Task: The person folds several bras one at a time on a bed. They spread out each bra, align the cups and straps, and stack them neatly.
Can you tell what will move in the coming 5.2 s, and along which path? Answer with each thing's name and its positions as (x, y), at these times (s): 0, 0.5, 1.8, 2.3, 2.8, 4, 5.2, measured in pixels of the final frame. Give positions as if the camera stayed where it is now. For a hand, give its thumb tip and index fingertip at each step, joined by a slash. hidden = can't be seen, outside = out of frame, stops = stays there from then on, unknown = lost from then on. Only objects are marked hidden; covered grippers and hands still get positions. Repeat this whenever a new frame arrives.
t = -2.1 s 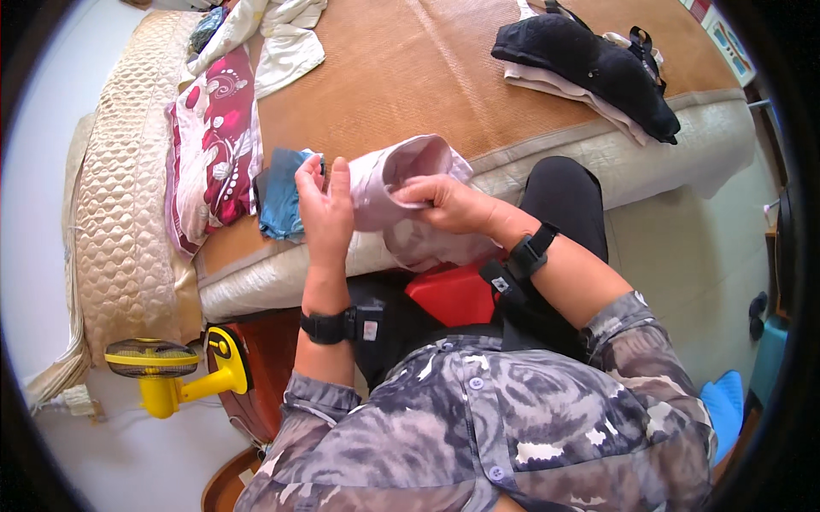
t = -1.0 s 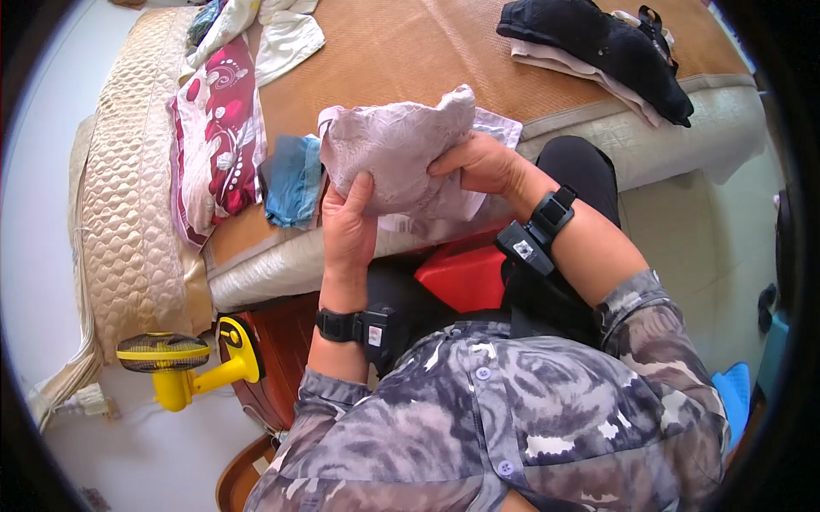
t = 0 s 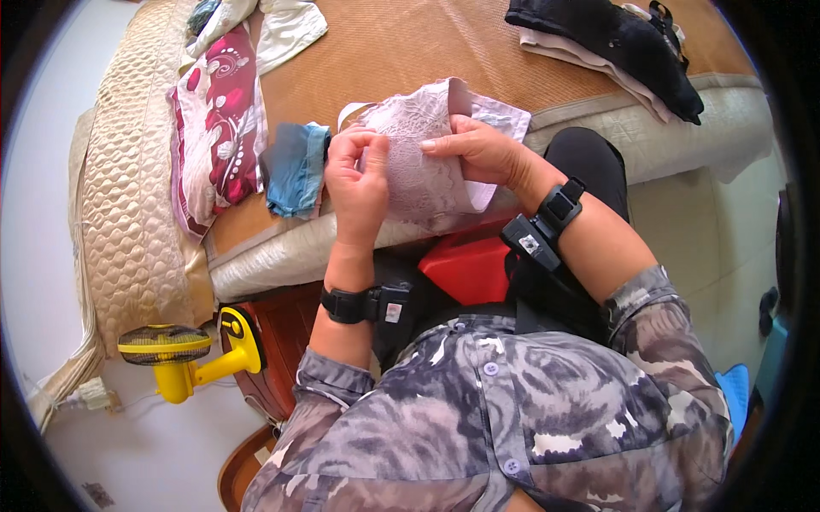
pale pink lace bra: (418, 156) (421, 158) (414, 177) (404, 176) (372, 131) (434, 106) (443, 117)
left hand: (385, 139)/(380, 143) (388, 141)/(390, 142) (369, 176)/(364, 148) (321, 166)/(351, 147) (297, 165)/(307, 131) (291, 196)/(301, 177) (453, 121)/(430, 95)
right hand: (426, 144)/(404, 134) (425, 139)/(408, 138) (490, 61)/(497, 33) (462, 125)/(457, 152) (456, 92)/(416, 118) (520, 67)/(514, 73) (457, 114)/(458, 82)

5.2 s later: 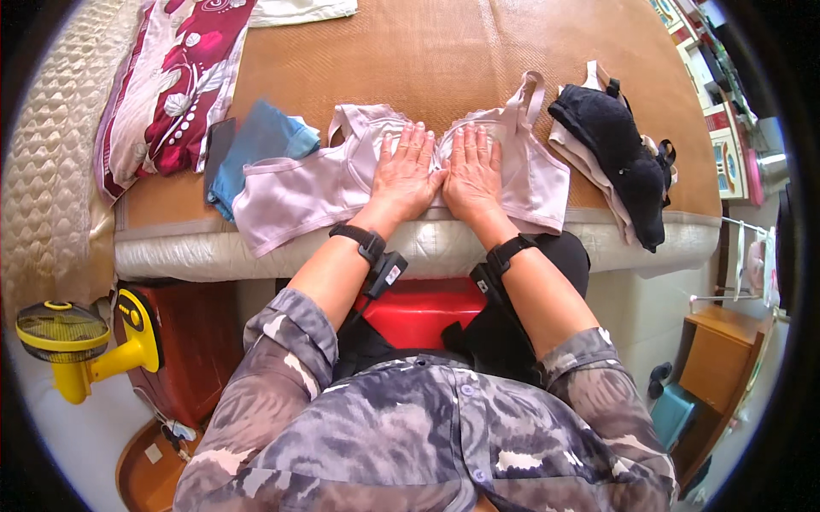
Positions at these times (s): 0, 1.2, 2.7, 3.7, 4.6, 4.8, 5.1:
pale pink lace bra: (433, 161) (427, 167) (428, 172) (427, 172) stops
left hand: (444, 170)/(429, 133) (412, 176)/(397, 138) (410, 177)/(397, 147) (411, 166)/(400, 152) stops
right hand: (447, 163)/(462, 132) (445, 159)/(458, 128) (451, 162)/(457, 159) (451, 161)/(451, 141) (444, 171)/(421, 159) stops

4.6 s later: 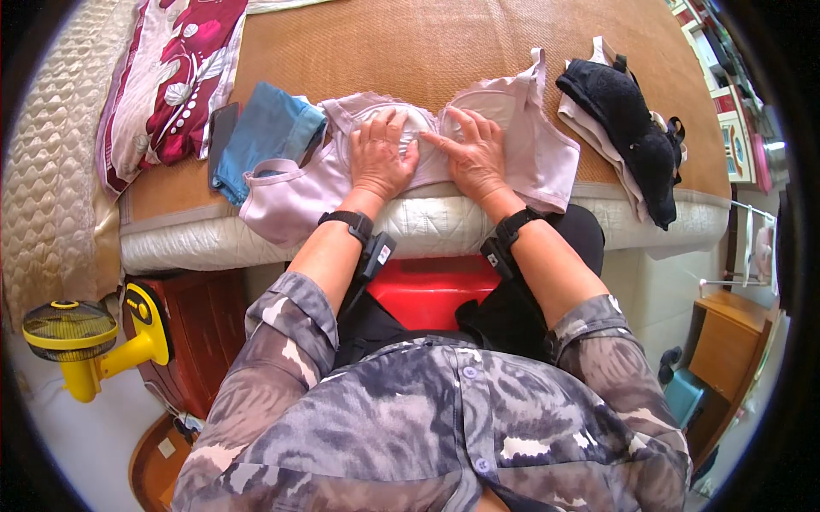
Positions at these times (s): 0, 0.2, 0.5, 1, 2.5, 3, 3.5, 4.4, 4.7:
left hand: (414, 141)/(404, 127) (412, 147)/(402, 125) (413, 142)/(404, 123) (414, 144)/(410, 123) (413, 142)/(401, 115) (413, 142)/(403, 116) (414, 142)/(403, 116) (413, 142)/(404, 111) (413, 142)/(403, 109)

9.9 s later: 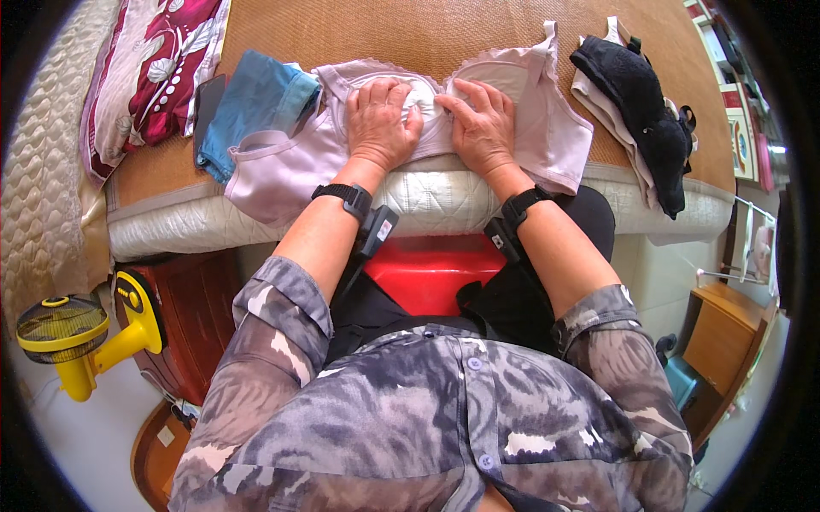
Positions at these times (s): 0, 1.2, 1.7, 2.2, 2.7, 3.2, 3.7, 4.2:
left hand: (415, 111)/(410, 87) (415, 110)/(407, 86) (417, 110)/(404, 76) (413, 110)/(414, 78) (414, 112)/(423, 89) (415, 113)/(421, 95) (416, 113)/(420, 100) (415, 111)/(416, 93)

